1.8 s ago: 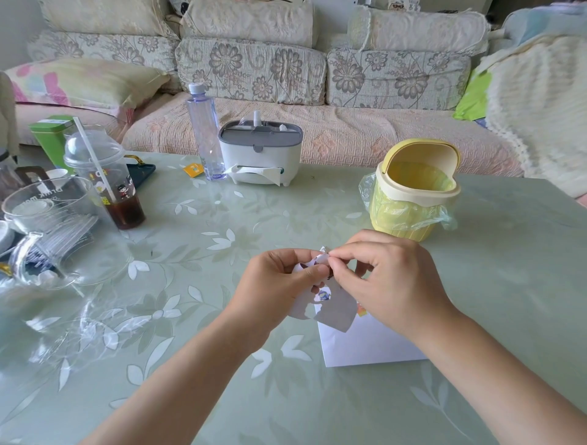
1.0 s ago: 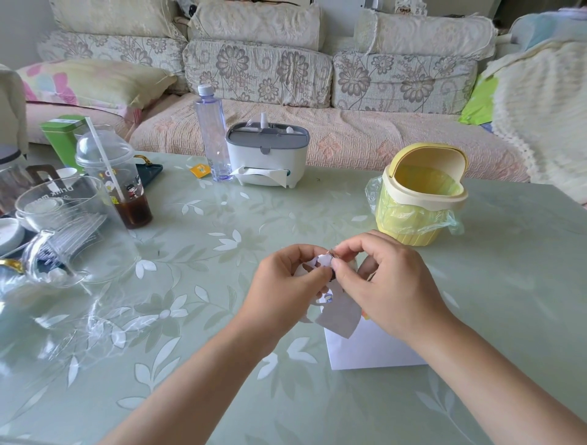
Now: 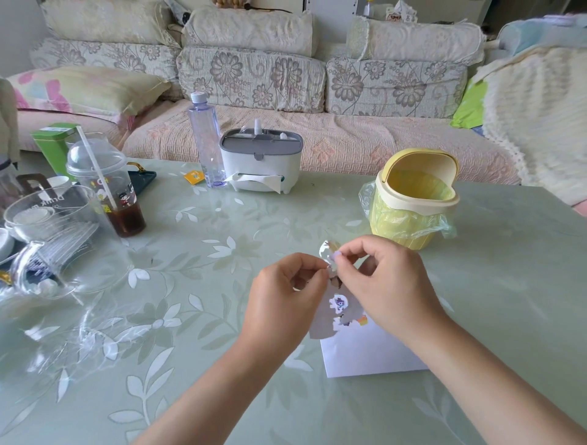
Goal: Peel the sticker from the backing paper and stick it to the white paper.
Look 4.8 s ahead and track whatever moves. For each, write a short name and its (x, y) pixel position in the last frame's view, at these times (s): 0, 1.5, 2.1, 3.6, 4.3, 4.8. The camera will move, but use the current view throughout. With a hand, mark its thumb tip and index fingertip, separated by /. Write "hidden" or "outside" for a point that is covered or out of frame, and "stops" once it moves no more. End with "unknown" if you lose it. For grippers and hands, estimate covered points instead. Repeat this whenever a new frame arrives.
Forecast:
cartoon sticker sheet: (330, 303) (311, 353) stops
small pink cartoon sticker: (331, 256) (336, 276) (336, 266) (340, 268) (341, 269) (346, 273)
left hand: (320, 272)/(332, 275) (311, 266)/(323, 272) (335, 269)/(335, 267) (337, 269)/(341, 276) (338, 270)/(343, 274) (345, 273)/(347, 279)
right hand: (337, 257)/(339, 264) (340, 274)/(332, 275) (344, 269)/(345, 278) (350, 264)/(346, 275) (350, 267)/(343, 277) (353, 272)/(345, 280)

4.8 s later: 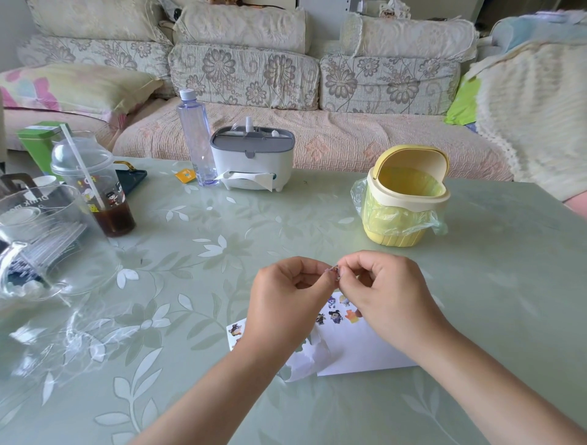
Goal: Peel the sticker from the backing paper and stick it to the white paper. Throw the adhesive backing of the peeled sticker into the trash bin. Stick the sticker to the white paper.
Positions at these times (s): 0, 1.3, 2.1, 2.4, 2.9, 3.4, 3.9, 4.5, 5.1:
white paper with rows of stickers: (363, 337) (363, 337) (363, 337) (363, 337) (363, 337) (363, 337) (381, 330) (380, 332) (379, 335)
small pink cartoon sticker: (335, 271) (370, 263) (367, 244) (360, 237) (378, 275) (406, 291) (420, 310) (409, 319) (411, 320)
tiny sticker backing scrap: hidden (369, 265) (406, 188) hidden hidden hidden hidden hidden hidden
left hand: (334, 271)/(335, 276) (362, 265)/(366, 276) (358, 243)/(358, 254) (359, 234)/(355, 248) (361, 275)/(361, 281) (389, 290)/(392, 291) (398, 334)/(391, 299) (395, 336)/(392, 297) (391, 339)/(403, 315)
right hand: (342, 269)/(334, 278) (372, 263)/(368, 270) (406, 180)/(412, 182) (384, 200)/(388, 220) (381, 281)/(381, 291) (400, 287)/(399, 302) (413, 303)/(420, 315) (403, 313)/(413, 323) (407, 317)/(405, 321)

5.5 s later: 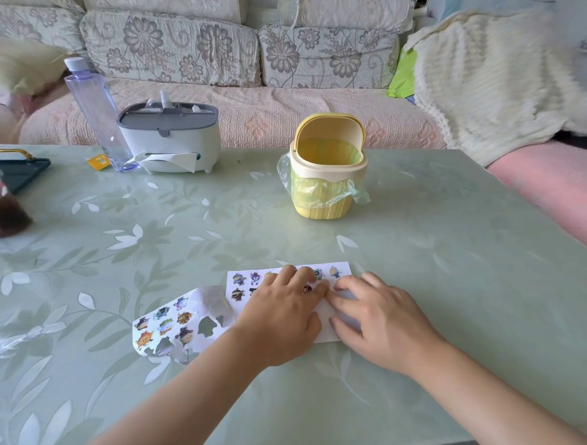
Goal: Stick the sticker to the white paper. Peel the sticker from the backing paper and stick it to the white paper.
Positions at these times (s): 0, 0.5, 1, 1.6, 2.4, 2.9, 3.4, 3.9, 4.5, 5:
cartoon sticker sheet: (183, 323) (183, 323) (183, 323) (183, 323) (207, 323) (229, 266) (246, 263) (248, 275) (248, 272) (244, 276)
left hand: (313, 314)/(317, 294) (325, 311)/(328, 279) (323, 316)/(319, 290) (323, 306)/(325, 285) (177, 349)/(183, 300) (155, 265)/(139, 238) (208, 267)/(215, 279) (218, 261)/(226, 268) (216, 254)/(230, 267) (225, 260)/(235, 272)
right hand: (334, 317)/(331, 302) (326, 316)/(326, 294) (336, 327)/(331, 303) (334, 307)/(326, 295) (190, 333)/(183, 299) (211, 273)/(205, 261) (232, 261)/(240, 242) (225, 259)/(225, 262) (225, 250)/(228, 256) (233, 266)/(234, 277)

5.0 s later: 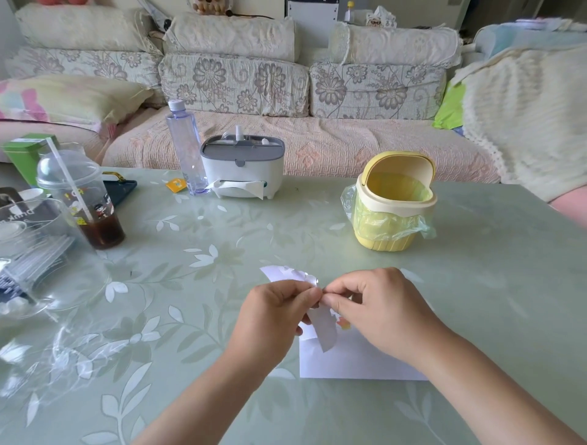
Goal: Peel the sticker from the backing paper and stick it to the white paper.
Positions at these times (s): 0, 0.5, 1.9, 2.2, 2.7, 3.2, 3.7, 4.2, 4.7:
cartoon sticker sheet: (312, 303) (325, 298) (325, 280) (324, 278) (321, 287) (315, 295) (317, 295) (315, 280) (305, 267)
left hand: (315, 289)/(324, 301) (321, 285)/(329, 297) (328, 280)/(337, 281) (323, 275)/(334, 283) (333, 283)/(333, 284) (322, 283)/(325, 283) (321, 285)/(322, 290) (327, 274)/(331, 285) (315, 276)/(329, 285)
right hand: (323, 295)/(323, 306) (342, 283)/(337, 296) (334, 272)/(333, 285) (335, 271)/(330, 284) (333, 275)/(326, 266) (331, 278)/(322, 284) (331, 275)/(330, 289) (341, 259)/(338, 276) (335, 263)/(334, 275)

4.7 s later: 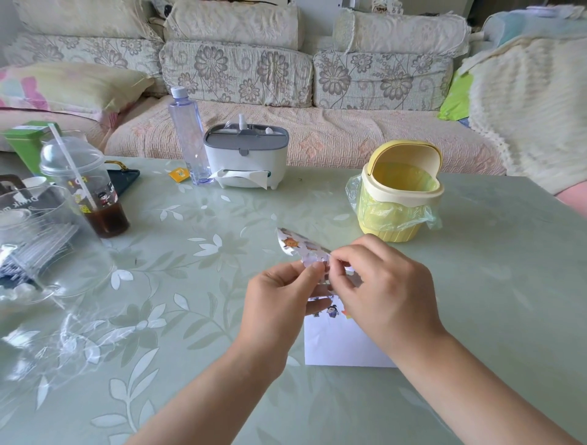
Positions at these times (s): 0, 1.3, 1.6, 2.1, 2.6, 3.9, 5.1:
cartoon sticker sheet: (312, 255) (325, 286) (315, 310) (306, 318) (309, 321) (252, 300) (252, 300)
small dark cartoon sticker: hidden hidden hidden hidden (316, 284) (341, 283) (336, 281)
left hand: (321, 264)/(336, 273) (325, 283)/(331, 259) (315, 269)/(320, 263) (306, 277)/(312, 279) (305, 271)/(306, 287) (338, 278)/(340, 288) (328, 279)/(331, 292)
right hand: (342, 251)/(341, 263) (341, 272)/(336, 273) (341, 266)/(335, 270) (331, 275)/(327, 272) (340, 274)/(327, 278) (348, 279)/(347, 285) (341, 274)/(338, 288)

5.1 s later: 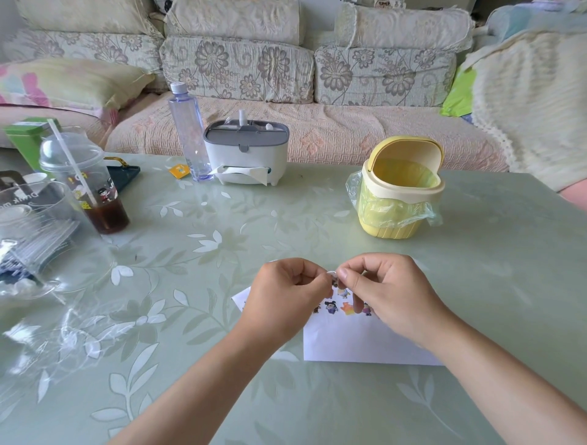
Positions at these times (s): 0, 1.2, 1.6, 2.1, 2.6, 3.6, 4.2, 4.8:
small dark cartoon sticker: (335, 277) (336, 272) (334, 274) (339, 275) (357, 276) (356, 278) (348, 279) (346, 268)
left hand: (327, 275)/(330, 288) (326, 271)/(334, 280) (326, 274)/(335, 287) (330, 275)/(336, 286) (348, 277)/(356, 288) (347, 268)/(347, 261) (346, 275)/(342, 289) (340, 274)/(349, 283)
right hand: (340, 270)/(336, 284) (346, 270)/(340, 280) (343, 270)/(341, 283) (347, 273)/(342, 285) (365, 277)/(364, 295) (359, 270)/(356, 282) stops

